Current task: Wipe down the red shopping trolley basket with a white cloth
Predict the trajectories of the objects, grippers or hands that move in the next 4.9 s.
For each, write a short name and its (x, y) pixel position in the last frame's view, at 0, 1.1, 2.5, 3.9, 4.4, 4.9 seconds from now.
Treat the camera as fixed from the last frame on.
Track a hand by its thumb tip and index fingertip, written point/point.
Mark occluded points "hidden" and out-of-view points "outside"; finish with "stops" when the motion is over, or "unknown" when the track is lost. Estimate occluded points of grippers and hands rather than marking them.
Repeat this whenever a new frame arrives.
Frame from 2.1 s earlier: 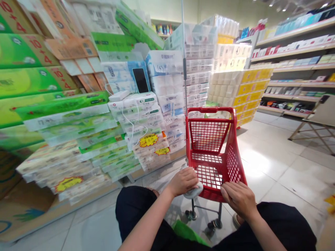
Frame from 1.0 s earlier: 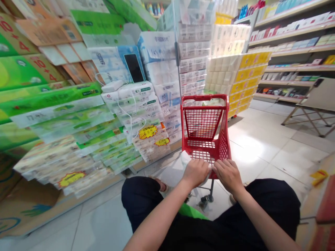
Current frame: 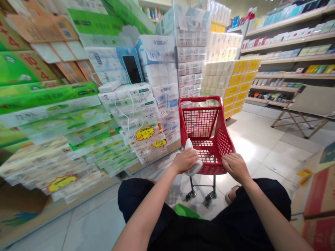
red shopping trolley: (205, 138) (210, 137) (214, 134) (206, 132) stops
white cloth: (192, 159) (197, 151) (197, 133) (185, 126) (181, 122) (199, 136)
left hand: (199, 163)/(199, 161) (205, 164)/(207, 160) (207, 138)/(208, 137) (195, 134)/(197, 130) (186, 131)/(192, 126) (203, 145)/(210, 139)
right hand: (224, 160)/(224, 163) (213, 163)/(212, 167) (216, 152)/(219, 155) (214, 151)/(217, 149) stops

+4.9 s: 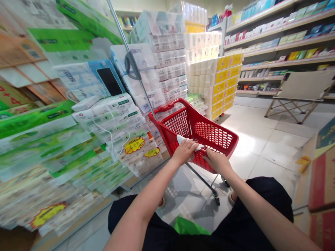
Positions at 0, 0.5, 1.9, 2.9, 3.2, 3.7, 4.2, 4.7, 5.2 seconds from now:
white cloth: (187, 142) (193, 147) (177, 142) (182, 147) (203, 161) (186, 150) (204, 162) (195, 158) (214, 171)
left hand: (192, 151)/(198, 145) (202, 158)/(207, 148) (174, 144)/(172, 130) (174, 145)/(176, 132) (175, 146)/(176, 132) (176, 146)/(177, 133) (175, 146)/(177, 133) (189, 154)/(193, 143) (189, 155)/(193, 147)
right hand: (205, 156)/(207, 155) (207, 156)/(207, 154) (180, 140)/(182, 139) (186, 144)/(187, 144) (210, 160)/(211, 161) (189, 146)/(191, 146) (209, 160)/(210, 158) (190, 151)/(196, 150) (218, 168)/(216, 163)

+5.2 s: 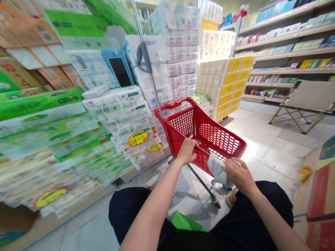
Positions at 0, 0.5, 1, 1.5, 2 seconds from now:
white cloth: (219, 171) (219, 168) (227, 167) (218, 168) (227, 157)
right hand: (223, 168)/(221, 163) (224, 164)/(220, 156) (231, 160)/(226, 159) (218, 165)/(217, 166) (230, 154)/(227, 154)

